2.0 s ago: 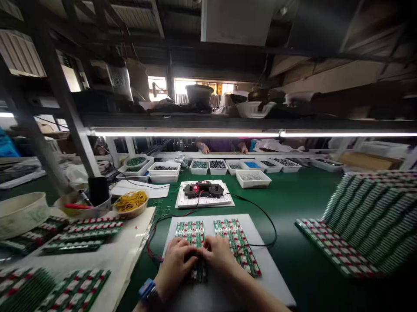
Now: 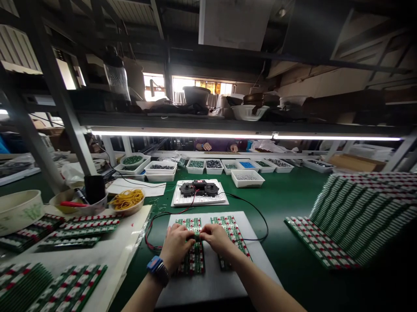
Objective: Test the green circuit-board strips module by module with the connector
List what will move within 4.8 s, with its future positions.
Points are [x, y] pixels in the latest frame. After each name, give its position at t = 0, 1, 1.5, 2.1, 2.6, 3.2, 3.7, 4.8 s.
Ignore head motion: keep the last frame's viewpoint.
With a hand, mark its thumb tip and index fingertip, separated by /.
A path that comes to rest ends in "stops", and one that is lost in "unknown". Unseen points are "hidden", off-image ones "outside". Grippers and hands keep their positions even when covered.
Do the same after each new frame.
right hand: [202, 237]/[199, 238] [196, 236]/[200, 239] [200, 236]/[200, 239] [202, 236]/[199, 241] [202, 238]/[199, 240] [202, 229]/[199, 232] [202, 229]/[199, 232] [196, 229]/[199, 232]

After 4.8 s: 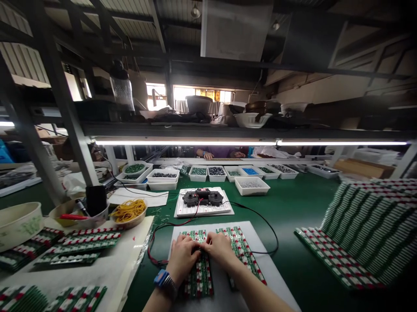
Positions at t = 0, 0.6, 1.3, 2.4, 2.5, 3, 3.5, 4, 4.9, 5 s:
small test connector with red and black wires: [199, 246] [203, 246] [202, 239] [202, 240] [202, 239] [200, 239] [202, 239] [202, 239] [202, 235] [202, 235]
left hand: [198, 251]/[203, 249] [198, 250]/[202, 248] [197, 241]/[201, 238] [198, 245]/[201, 242] [198, 244]/[201, 242] [197, 245]/[201, 244] [196, 245]/[201, 243] [198, 244]/[201, 242] [198, 239]/[200, 235] [199, 238]/[200, 235]
right hand: [201, 242]/[205, 246] [208, 244]/[205, 246] [207, 238]/[203, 238] [207, 238]/[205, 240] [206, 238]/[205, 240] [204, 235]/[205, 240] [206, 236]/[205, 242] [206, 236]/[205, 241] [206, 232]/[205, 236] [207, 231]/[205, 236]

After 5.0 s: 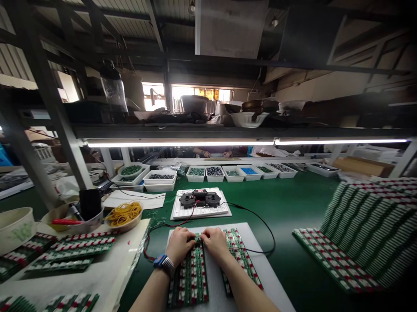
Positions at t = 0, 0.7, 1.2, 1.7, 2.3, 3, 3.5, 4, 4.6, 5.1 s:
small test connector with red and black wires: [198, 237] [195, 237] [197, 237] [197, 237] [198, 230] [197, 232] [195, 232] [197, 232] [197, 233] [193, 230]
left hand: [194, 241]/[197, 238] [193, 241]/[196, 237] [194, 241]/[195, 236] [195, 240]/[196, 237] [193, 233]/[196, 230] [194, 235]/[196, 232] [193, 234]/[195, 231] [194, 235]/[195, 232] [194, 236]/[196, 232] [189, 232]/[192, 228]
right hand: [203, 234]/[201, 239] [199, 233]/[201, 237] [201, 231]/[201, 238] [202, 233]/[200, 237] [202, 228]/[200, 230] [203, 228]/[201, 232] [199, 227]/[201, 232] [202, 228]/[201, 232] [203, 230]/[200, 232] [197, 228]/[195, 231]

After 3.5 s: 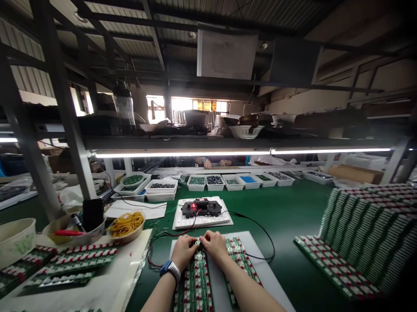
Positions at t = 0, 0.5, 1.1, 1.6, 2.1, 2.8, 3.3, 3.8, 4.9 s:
small test connector with red and black wires: [198, 242] [199, 242] [200, 243] [195, 240] [193, 244] [189, 245] [190, 243] [191, 243] [191, 249]
left hand: [196, 244]/[198, 241] [196, 245]/[198, 242] [197, 246]/[198, 242] [192, 242]/[194, 238] [189, 246]/[191, 243] [188, 248]/[190, 243] [189, 246]/[190, 242] [188, 247]/[189, 241] [188, 251]/[190, 247]
right hand: [202, 236]/[203, 242] [204, 237]/[203, 242] [205, 240]/[203, 242] [200, 237]/[197, 241] [197, 242]/[195, 244] [194, 239]/[194, 243] [195, 238]/[195, 243] [195, 238]/[195, 244] [196, 246]/[194, 249]

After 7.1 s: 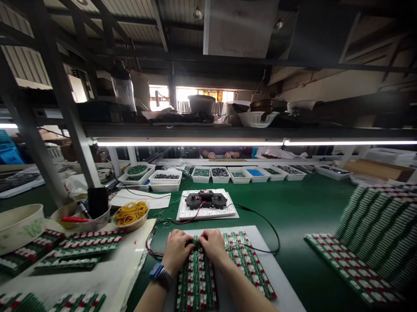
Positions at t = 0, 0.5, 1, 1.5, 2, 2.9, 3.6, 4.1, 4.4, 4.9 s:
small test connector with red and black wires: [196, 243] [195, 246] [196, 246] [195, 247] [196, 247] [196, 253] stops
left hand: [192, 244]/[194, 241] [191, 249]/[194, 246] [191, 251]/[194, 247] [191, 250]/[194, 248] [191, 250]/[195, 247] [190, 259]/[193, 257] stops
right hand: [201, 236]/[199, 241] [202, 242]/[199, 245] [202, 243]/[200, 245] [198, 241]/[199, 246] [202, 243]/[199, 245] [201, 254]/[199, 254] [195, 250]/[199, 252] [200, 250]/[199, 252] stops

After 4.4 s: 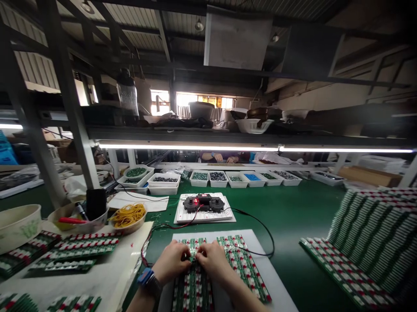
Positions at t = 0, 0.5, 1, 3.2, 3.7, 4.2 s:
small test connector with red and black wires: [193, 257] [193, 256] [193, 261] [189, 267] [190, 270] [192, 267]
right hand: [199, 253]/[196, 257] [199, 255]/[197, 259] [199, 256]/[197, 260] [189, 264]/[196, 264] [198, 263]/[197, 267] [197, 262]/[197, 266]

